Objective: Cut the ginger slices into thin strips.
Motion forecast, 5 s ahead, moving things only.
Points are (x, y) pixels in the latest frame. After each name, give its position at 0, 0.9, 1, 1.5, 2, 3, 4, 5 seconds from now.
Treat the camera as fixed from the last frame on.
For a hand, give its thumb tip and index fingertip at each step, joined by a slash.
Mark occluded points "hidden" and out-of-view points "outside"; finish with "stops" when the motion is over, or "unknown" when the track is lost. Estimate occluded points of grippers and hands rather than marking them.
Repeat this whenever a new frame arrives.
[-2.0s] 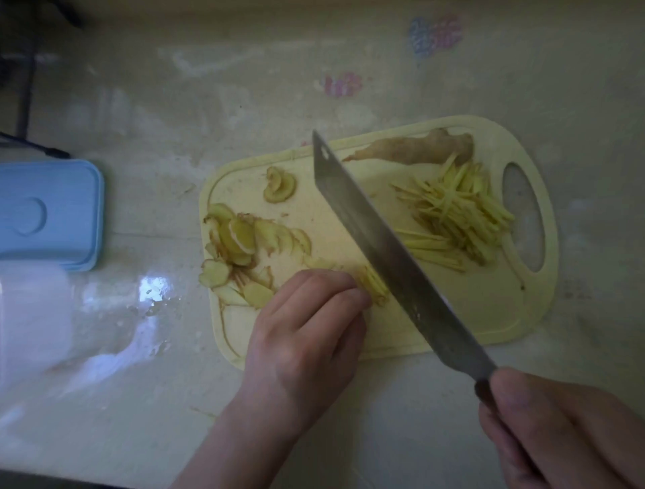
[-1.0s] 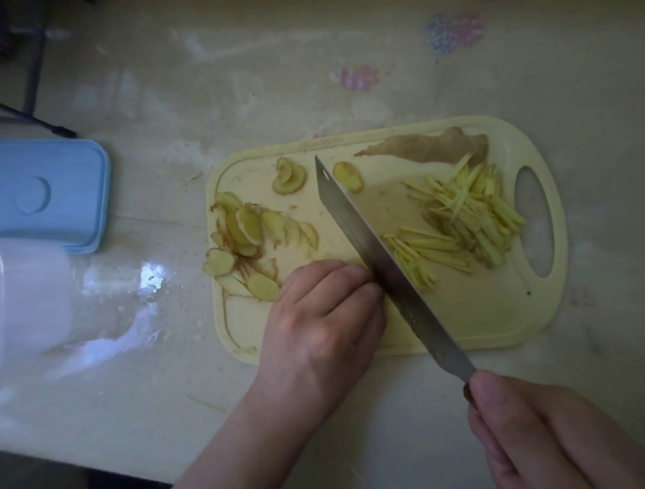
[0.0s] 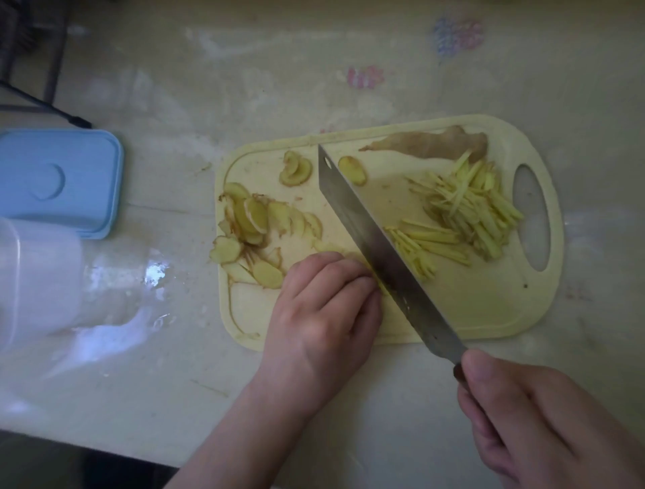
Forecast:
steel kitchen knife: (408, 290) (403, 285) (400, 289) (405, 286) (387, 269) (492, 308) (509, 325) (527, 341)
ginger slices cut into strips: (410, 257) (410, 257) (410, 257) (410, 257) (410, 257) (460, 245) hidden hidden
left hand: (364, 280)/(362, 284) (364, 285)/(362, 287) (364, 285)/(362, 287) (368, 280)/(368, 284) (365, 287)/(369, 282) (391, 349)/(419, 331) (241, 218)/(262, 188) (372, 293)/(376, 290)
right hand: (517, 360)/(463, 376) (488, 334)/(453, 365) (469, 348)/(433, 366) (503, 344)/(458, 372) (479, 333)/(438, 379) (553, 381)/(572, 388) outside/(519, 395) outside/(558, 450)

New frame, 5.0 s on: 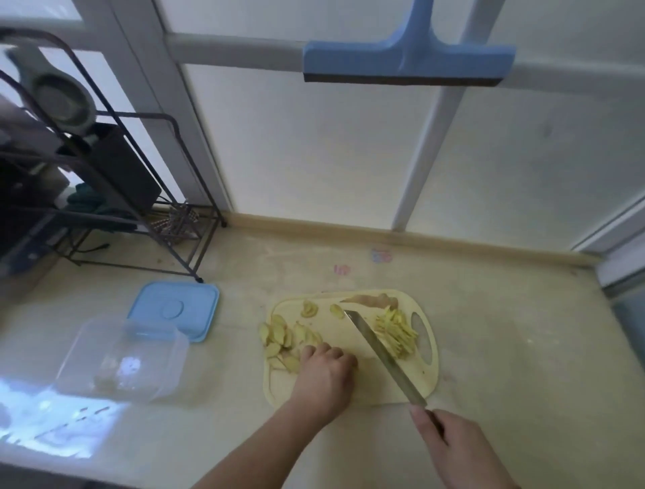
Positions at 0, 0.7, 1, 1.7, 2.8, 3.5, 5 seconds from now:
steel kitchen knife: (397, 373) (390, 373) (393, 376) (399, 381) (406, 374) (389, 392) (385, 366)
small stack of ginger slices: (326, 367) (326, 367) (326, 367) (359, 381) hidden (356, 367) (356, 359)
left hand: (344, 373)/(346, 376) (319, 392)/(315, 380) (334, 364)/(335, 358) (350, 372)/(344, 358) (341, 369)/(340, 373) (336, 374)/(332, 364) (282, 325)/(289, 324)
right hand: (420, 406)/(428, 440) (406, 407)/(433, 447) (410, 413)/(441, 454) (419, 419)/(449, 463) (426, 402)/(454, 451) (409, 407)/(426, 454) (410, 384)/(427, 425)

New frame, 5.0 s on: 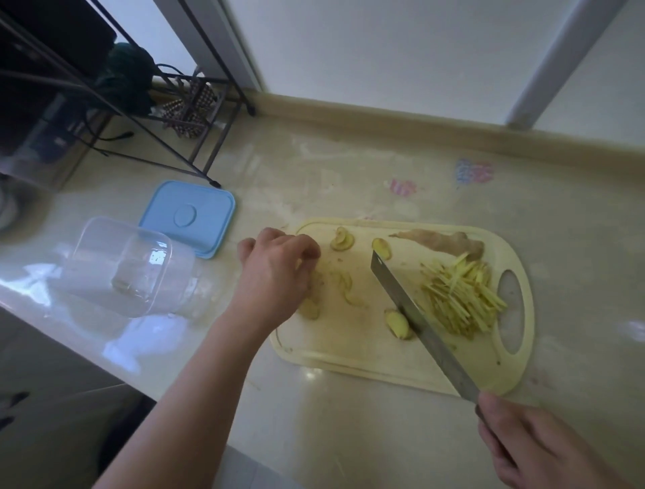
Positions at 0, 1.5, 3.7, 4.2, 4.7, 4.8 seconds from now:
left hand: (306, 256)/(314, 256) (347, 282)/(352, 289) unknown
right hand: (476, 409)/(491, 449) (485, 420)/(496, 455) unknown

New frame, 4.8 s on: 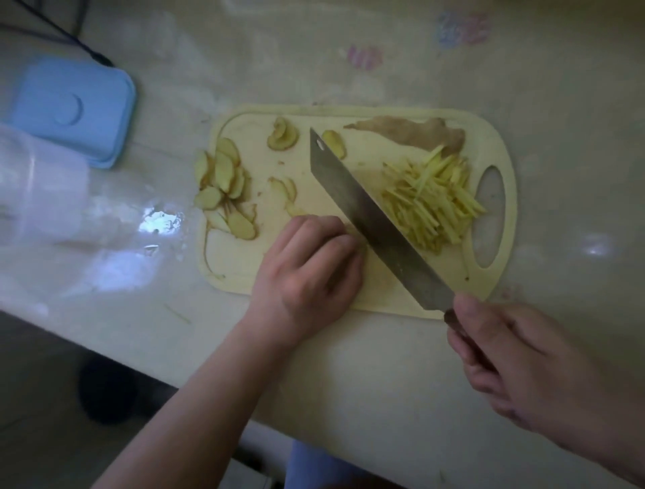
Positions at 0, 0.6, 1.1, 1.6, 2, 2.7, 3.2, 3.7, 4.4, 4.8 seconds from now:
steel kitchen knife: (401, 256) (389, 272) (379, 258) (382, 265) (381, 258) (367, 248) (370, 254) (366, 257) (360, 255) (347, 244)
small stack of ginger slices: (363, 247) (359, 250) (360, 250) (360, 251) hidden hidden (356, 256) (355, 257) (353, 256) (362, 254)
left hand: (348, 243)/(345, 241) (344, 246)/(343, 242) (348, 245)/(347, 240) (342, 245)/(342, 241) (342, 242)/(344, 241) (341, 241)/(343, 242) (335, 241)/(336, 243) stops
right hand: (466, 311)/(470, 355) (451, 315)/(460, 362) (421, 283)/(425, 326) (457, 334)/(443, 364) (435, 303)/(426, 343) (445, 305)/(408, 327) (457, 309)/(421, 339) (400, 296)/(418, 330) (403, 312)/(403, 353) (377, 283)/(384, 331)

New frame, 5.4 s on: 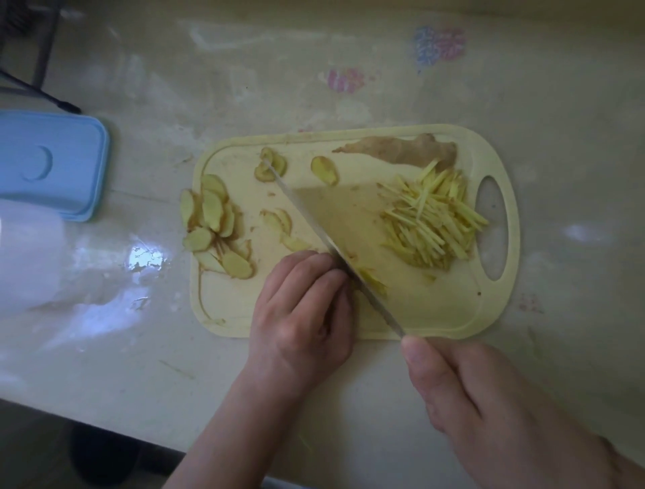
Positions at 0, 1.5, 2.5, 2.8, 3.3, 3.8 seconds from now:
steel kitchen knife: (363, 283) (368, 286) (375, 287) (380, 297) (367, 294) (354, 293)
small stack of ginger slices: (370, 279) (349, 276) (356, 281) (351, 278) (366, 280) (368, 271)
left hand: (334, 274)/(338, 272) (330, 278)/(330, 282) stops
right hand: (437, 318)/(422, 362) (428, 369)/(447, 385) (438, 353)/(437, 388) (438, 359)/(454, 381) (431, 367)/(443, 381) (420, 372)/(413, 380)

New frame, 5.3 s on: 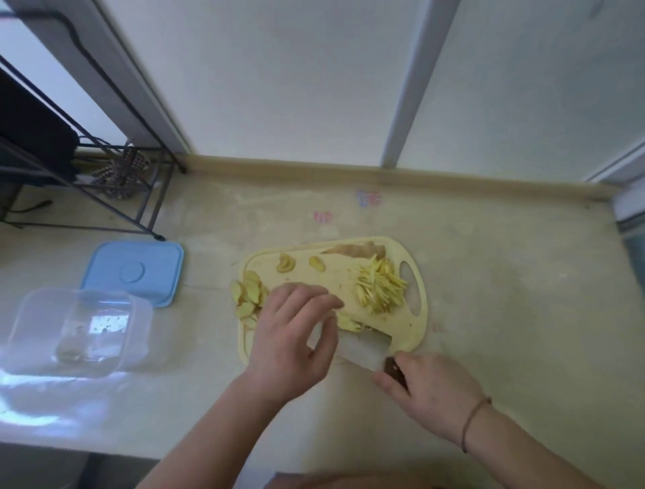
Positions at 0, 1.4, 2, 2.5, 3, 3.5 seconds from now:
steel kitchen knife: (361, 347) (388, 320) (368, 330) (364, 331) (369, 330) (371, 329)
small stack of ginger slices: (349, 324) (354, 306) stops
oval ginger slices: hidden (254, 296) (255, 295) (270, 303) (307, 335) (311, 339)
left hand: (332, 313)/(339, 303) (247, 302)/(251, 283) (256, 294)/(267, 276) (274, 306)/(279, 290) (311, 334)/(317, 323) (281, 256)/(270, 251)
right hand: (384, 389)/(397, 378) (401, 334)/(413, 375) (383, 350)/(401, 390) (378, 351)/(399, 391) (383, 349)/(403, 390) (386, 350)/(406, 392)

